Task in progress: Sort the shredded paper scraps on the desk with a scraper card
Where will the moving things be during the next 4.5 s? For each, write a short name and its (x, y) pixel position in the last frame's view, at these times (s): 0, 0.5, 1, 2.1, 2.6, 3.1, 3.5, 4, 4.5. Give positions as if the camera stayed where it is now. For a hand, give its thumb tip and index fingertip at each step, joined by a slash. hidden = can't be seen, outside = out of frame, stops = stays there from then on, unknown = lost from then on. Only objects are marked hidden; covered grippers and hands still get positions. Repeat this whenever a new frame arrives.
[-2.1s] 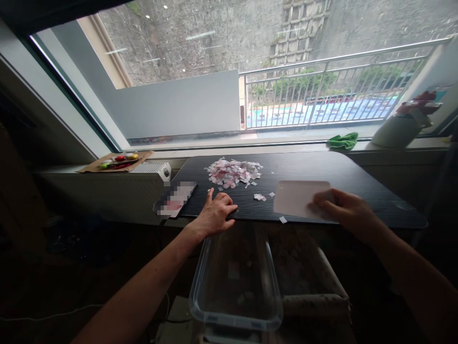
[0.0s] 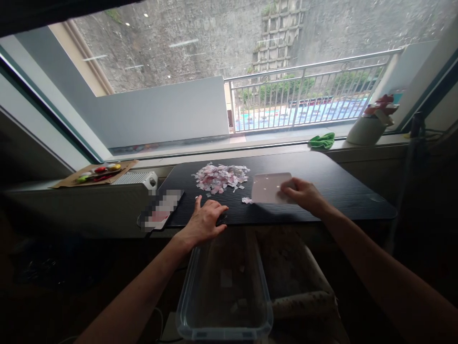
pale rectangular scraper card: (272, 188) (267, 187) (273, 186) (284, 196) (290, 202) (277, 195) (272, 190) (286, 192) (297, 193)
small white paper scrap: hidden hidden hidden (250, 208) (250, 208) (250, 208) (252, 208) (263, 210) (269, 209)
left hand: (224, 225)/(229, 211) (242, 217)/(240, 207) (249, 215)/(246, 207) (239, 221)/(237, 214) (239, 221)/(237, 215) (244, 219)/(248, 212) (249, 220)/(251, 214) (243, 217)/(243, 212) (240, 213)/(242, 210)
right hand: (283, 189)/(284, 190) (278, 188)/(279, 190) (279, 188)/(282, 189) (294, 195)/(294, 194) (298, 200)/(298, 197) (287, 195)/(289, 196) (281, 191)/(283, 193) (297, 192)/(299, 194) (306, 193)/(308, 195)

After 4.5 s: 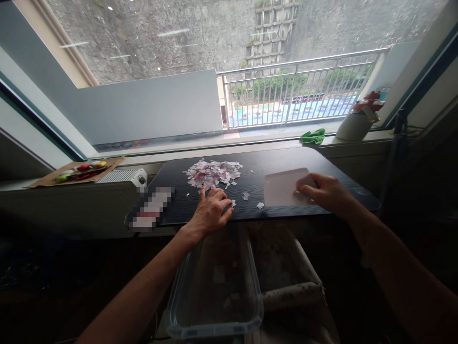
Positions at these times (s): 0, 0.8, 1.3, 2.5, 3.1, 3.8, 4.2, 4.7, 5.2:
pale rectangular scraper card: (287, 187) (290, 188) (288, 198) (261, 203) (256, 204) (269, 184) (271, 192) (258, 202) (260, 193)
small white paper scrap: (260, 204) (268, 212) hidden hidden hidden hidden hidden hidden hidden
left hand: (232, 209)/(234, 206) (215, 202)/(216, 201) stops
right hand: (296, 187)/(298, 189) (299, 188)/(299, 188) (298, 195)/(296, 193) (270, 200)/(271, 200) (266, 204)/(267, 202) (277, 189)/(279, 191) (278, 195)/(278, 196) (268, 203)/(268, 205) (266, 198)/(267, 198)

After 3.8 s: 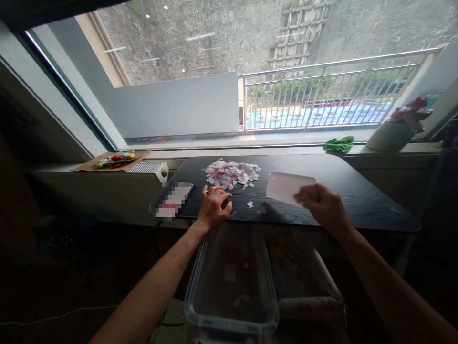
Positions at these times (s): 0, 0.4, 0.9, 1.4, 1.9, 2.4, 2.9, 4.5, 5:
pale rectangular scraper card: (290, 189) (291, 197) (277, 206) (281, 197) (303, 202) (299, 203) (277, 193) (274, 202) (269, 191)
small white paper scrap: (250, 204) (250, 204) (250, 204) (250, 204) (264, 211) (262, 211) (263, 212) hidden hidden
right hand: (299, 195)/(301, 197) (299, 202)/(299, 202) (288, 208)/(287, 210) (287, 203)/(288, 203) (311, 201)/(313, 204) (308, 203)/(307, 201) (288, 193)/(289, 190) (280, 203)/(281, 202) unknown

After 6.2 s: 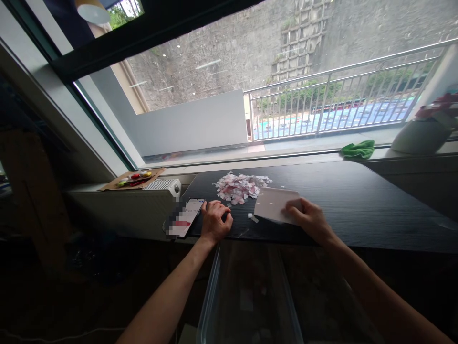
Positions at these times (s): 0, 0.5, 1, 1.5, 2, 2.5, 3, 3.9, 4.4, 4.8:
pale rectangular scraper card: (277, 205) (269, 212) (272, 216) (269, 216) (271, 214) (257, 215) (258, 197) (261, 192) (271, 195) (276, 198)
left hand: (228, 214)/(231, 214) (228, 214)/(231, 215) (228, 215)/(231, 215) (228, 215)/(231, 215) (229, 215)/(231, 215) (227, 215)/(231, 215) (222, 212)/(226, 212) (237, 215)/(238, 208) (247, 223)/(251, 216) (249, 226)/(254, 220)
right hand: (287, 207)/(286, 208) (280, 211)/(279, 210) (281, 215)/(280, 214) (278, 216)/(279, 215) (279, 212)/(278, 210) (263, 213)/(263, 213) (265, 199)/(265, 198) (270, 191)/(268, 192) (282, 194)/(281, 195) (288, 198)/(288, 199)

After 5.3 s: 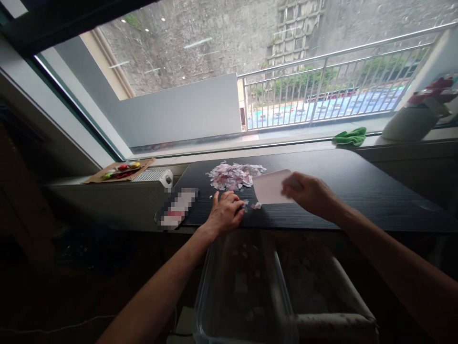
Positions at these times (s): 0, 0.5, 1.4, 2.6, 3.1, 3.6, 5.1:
pale rectangular scraper card: (273, 187) (274, 187) (282, 195) (309, 207) (278, 192) (268, 194) (293, 188)
pinkish white paper scrap: (257, 205) (258, 204) (261, 215) (293, 241) hidden hidden hidden
left hand: (243, 212)/(245, 207) (237, 210)/(240, 205) (236, 207)/(239, 202) (226, 207)/(228, 205) (227, 208)/(229, 205) (227, 208)/(230, 205) (241, 263)/(243, 261)
right hand: (283, 190)/(283, 191) (286, 187)/(285, 188) (294, 193)/(295, 196) (321, 205)/(319, 203) (288, 194)/(289, 194) (278, 194)/(278, 194) (303, 191)/(301, 191)

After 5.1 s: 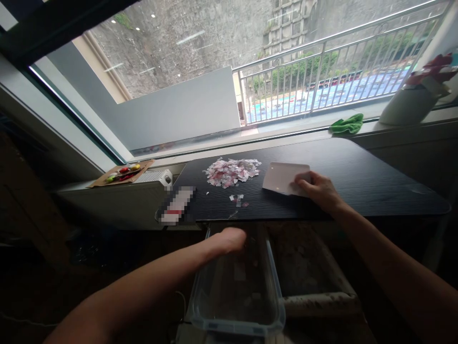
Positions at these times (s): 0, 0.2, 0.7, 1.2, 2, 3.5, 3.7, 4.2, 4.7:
pale rectangular scraper card: (286, 179) (286, 178) (274, 183) (261, 198) (256, 194) (263, 187) (258, 193) (254, 186) (248, 193)
left hand: (240, 253)/(241, 250) (262, 238)/(264, 240) (234, 199)/(238, 198) (224, 200)/(227, 198) stops
right hand: (296, 181)/(295, 181) (295, 181)/(294, 181) (285, 183)/(283, 182) (269, 196)/(270, 195) (263, 192)/(264, 191) (271, 185)/(272, 183) (265, 192)/(266, 190) (262, 186)/(262, 184) (255, 192)/(255, 191)

